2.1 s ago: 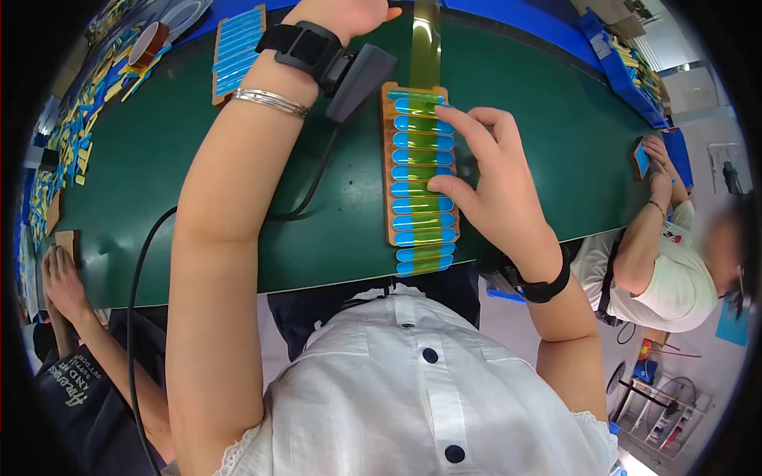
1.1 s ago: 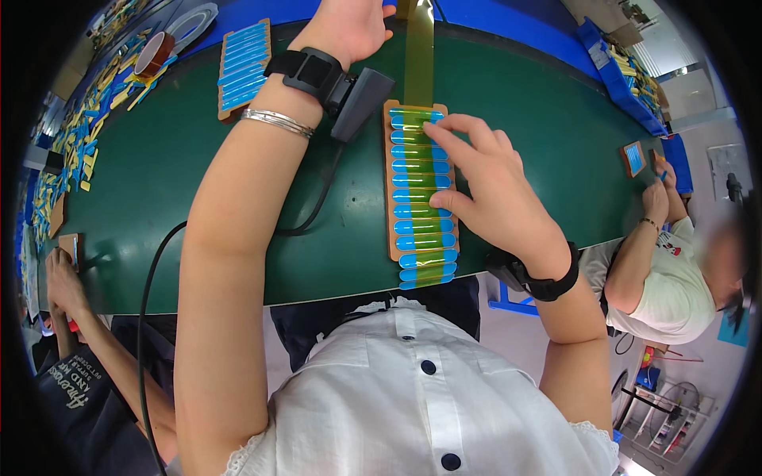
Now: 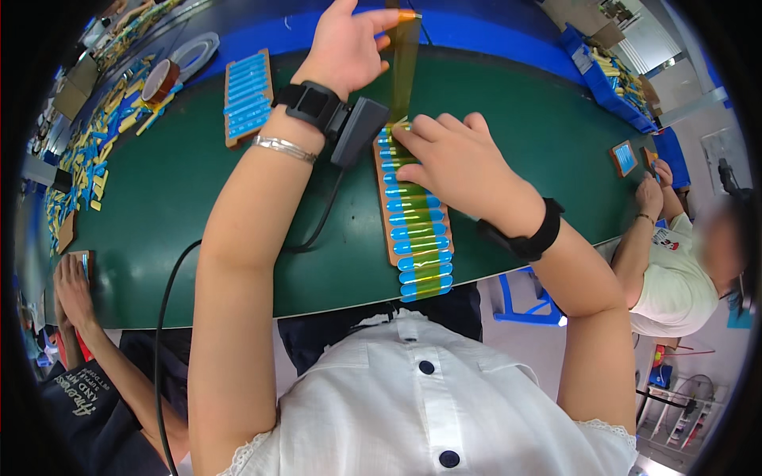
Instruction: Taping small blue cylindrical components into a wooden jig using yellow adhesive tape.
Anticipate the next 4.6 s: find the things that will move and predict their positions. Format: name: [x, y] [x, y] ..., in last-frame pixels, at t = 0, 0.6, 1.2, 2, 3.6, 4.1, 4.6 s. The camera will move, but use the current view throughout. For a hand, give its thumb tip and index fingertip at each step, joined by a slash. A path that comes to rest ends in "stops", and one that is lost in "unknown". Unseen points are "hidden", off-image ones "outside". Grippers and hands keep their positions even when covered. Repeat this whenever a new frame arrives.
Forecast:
yellow adhesive tape: [402, 74] [288, 52] [219, 138] [381, 142] [457, 139] [370, 157] [318, 171]
taped strip of blue components: [414, 212] [384, 400] [200, 362] [309, 336] [428, 389] hidden hidden
wooden slotted jig: [412, 198] [412, 208] [554, 221] [554, 221] hidden hidden hidden
wooden slotted jig with blue components: [248, 96] [248, 96] [248, 96] [351, 192] [364, 185] stops
right hand: [406, 169]/[412, 132] [379, 243]/[367, 183] [446, 90]/[453, 64] [348, 106]/[304, 96] [425, 231]/[402, 220] [452, 250]/[462, 236] [435, 330]/[443, 258]

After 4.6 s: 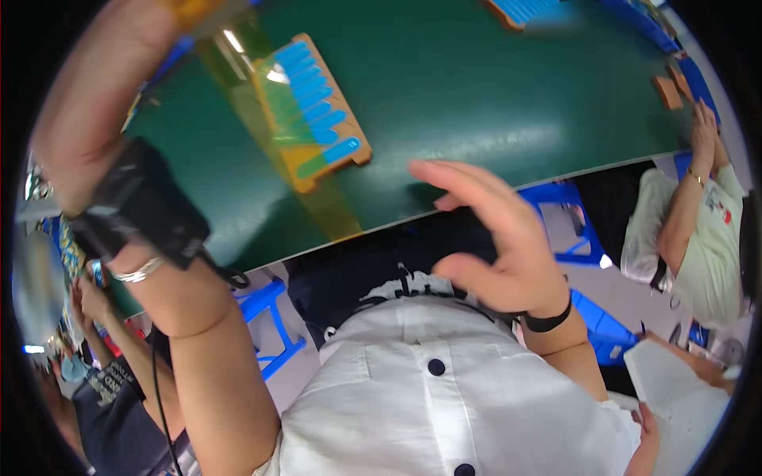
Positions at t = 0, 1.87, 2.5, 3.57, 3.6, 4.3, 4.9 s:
yellow adhesive tape: [256, 101] [317, 93] [303, 159] [313, 228] [323, 234] [331, 237] [322, 219]
small cutter blade: hidden hidden hidden [474, 75] [465, 85] [360, 344] [353, 343]

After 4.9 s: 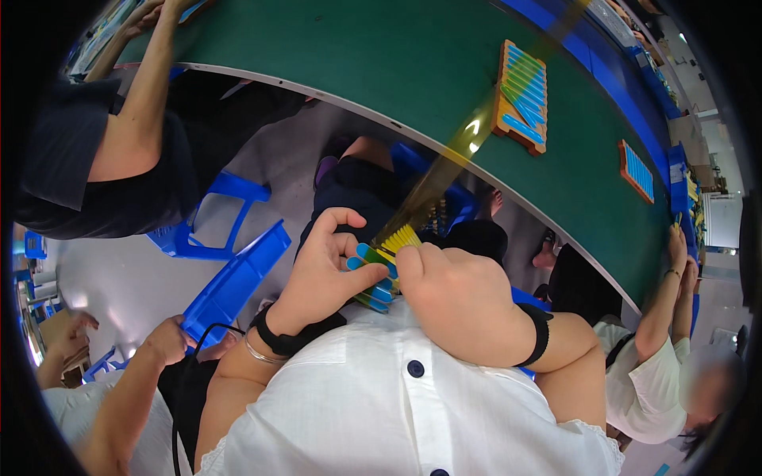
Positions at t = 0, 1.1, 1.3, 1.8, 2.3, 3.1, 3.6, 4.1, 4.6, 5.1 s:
yellow adhesive tape: [462, 145] [473, 154] [523, 162] [566, 177] [558, 168] [565, 194] [586, 206] [585, 206] [583, 210] [585, 221]
taped strip of blue components: [381, 269] [375, 266] [365, 215] [415, 170] hidden hidden hidden hidden hidden hidden
small cutter blade: [391, 255] [473, 214] [524, 263] [554, 298] [534, 295] [538, 314] [543, 322] [553, 328] [569, 293] [569, 294]
left hand: [384, 273]/[363, 221] [371, 267]/[353, 215] [353, 204]/[342, 179] [403, 142]/[409, 145] [377, 163]/[380, 168] [369, 231]/[371, 235] [379, 251]/[381, 255] [392, 240]/[394, 244] [424, 235]/[422, 237] [427, 243]/[430, 245]
right hand: [418, 282]/[423, 273] [421, 241]/[444, 214] [471, 271]/[511, 246] [512, 311]/[534, 289] [513, 306]/[519, 284] [508, 317]/[527, 314] [514, 323]/[532, 319] [516, 334]/[537, 332] [540, 295]/[559, 296] [542, 291]/[558, 290]

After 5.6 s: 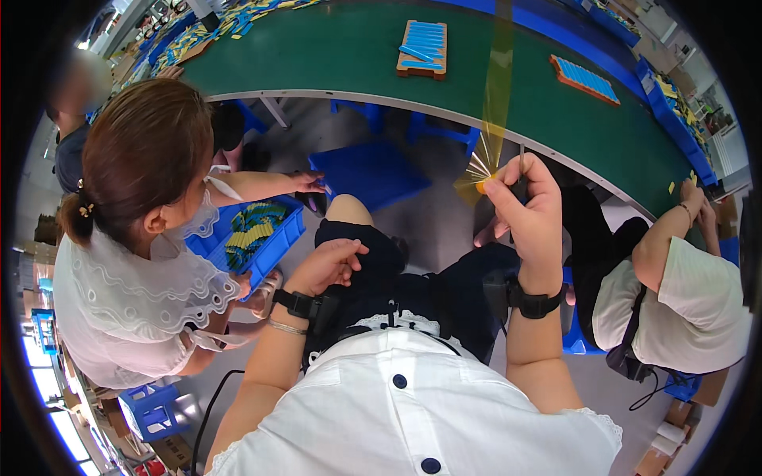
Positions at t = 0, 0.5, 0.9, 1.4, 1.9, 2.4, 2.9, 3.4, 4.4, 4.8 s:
yellow adhesive tape: [495, 101] [493, 109] [516, 114] [583, 107] [598, 100] [611, 94] [485, 91] [474, 86] [465, 94] [438, 103]
small cutter blade: [522, 173] [520, 172] [534, 211] hidden hidden hidden [502, 175] [487, 164] [438, 208] [477, 166]
empty blue plastic bin: [369, 175] [369, 175] [369, 175] [374, 195] [384, 202] [367, 217] [362, 210] [362, 210] [399, 238] [388, 158]
left hand: [354, 241]/[364, 252] [376, 215]/[380, 226] [394, 212]/[395, 219] [404, 241]/[398, 233] [395, 239]/[388, 233] [389, 227]/[387, 229] [278, 206]/[283, 201] [349, 225]/[355, 211] [401, 237]/[408, 232] [397, 173]/[404, 193]
right hand: [485, 185]/[505, 183] [487, 181]/[505, 182] [506, 215]/[526, 212] [556, 212]/[573, 193] [572, 178]/[586, 151] [588, 296]/[613, 261] [482, 194]/[498, 190] [464, 186]/[479, 180] [415, 216]/[421, 201] [424, 184]/[451, 185]

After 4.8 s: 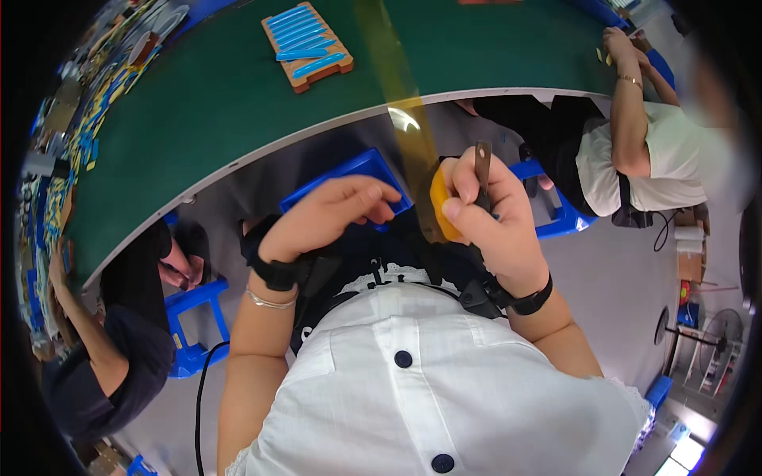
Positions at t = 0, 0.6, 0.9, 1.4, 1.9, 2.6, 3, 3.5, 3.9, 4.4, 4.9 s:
yellow adhesive tape: [407, 125] [406, 63] [397, 60] [392, 54] [398, 54] [405, 61] [408, 56] [400, 41] [384, 54] [403, 42] [347, 9]
wooden slotted jig with blue components: [306, 45] [305, 41] [302, 40] [303, 38] [301, 29] [295, 27] stops
small cutter blade: [482, 176] [494, 183] [484, 189] [484, 200] [489, 201] [496, 203] [511, 207] [498, 199] [480, 207] [529, 197] [512, 139]
left hand: [382, 196]/[393, 204] [326, 93]/[310, 61] [338, 99]/[322, 62] [332, 101]/[316, 70] [344, 77]/[309, 50] [346, 97]/[310, 71] [340, 35]/[339, 41] [298, 97]/[276, 44] [281, 2]/[281, 27] outside outside
right hand: [444, 217]/[469, 206] [459, 211]/[483, 203] [455, 221]/[474, 205] [454, 224]/[470, 209] [465, 229]/[478, 216] [470, 234]/[483, 218] [474, 240]/[490, 222] [470, 229]/[482, 212] [455, 233]/[459, 215] [472, 231]/[490, 210] [432, 177]/[474, 143]

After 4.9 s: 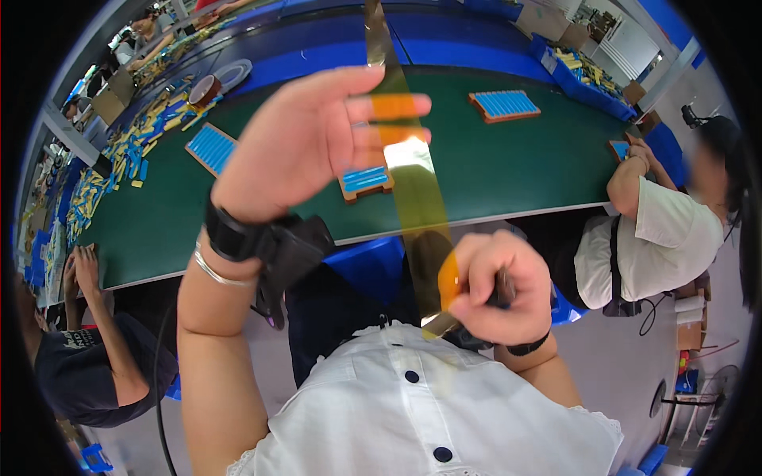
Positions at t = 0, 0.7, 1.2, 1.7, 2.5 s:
yellow adhesive tape: [414, 178] [367, 93] [316, 78] [327, 113] [395, 195]
small cutter blade: [502, 289] [522, 115] hidden hidden hidden
left hand: [363, 64]/[412, 84] [372, 297]/[362, 261] [300, 309]/[288, 284] [313, 302]/[311, 277] [391, 251]/[401, 254]
right hand: [449, 308]/[479, 292] [508, 136]/[492, 113] unknown

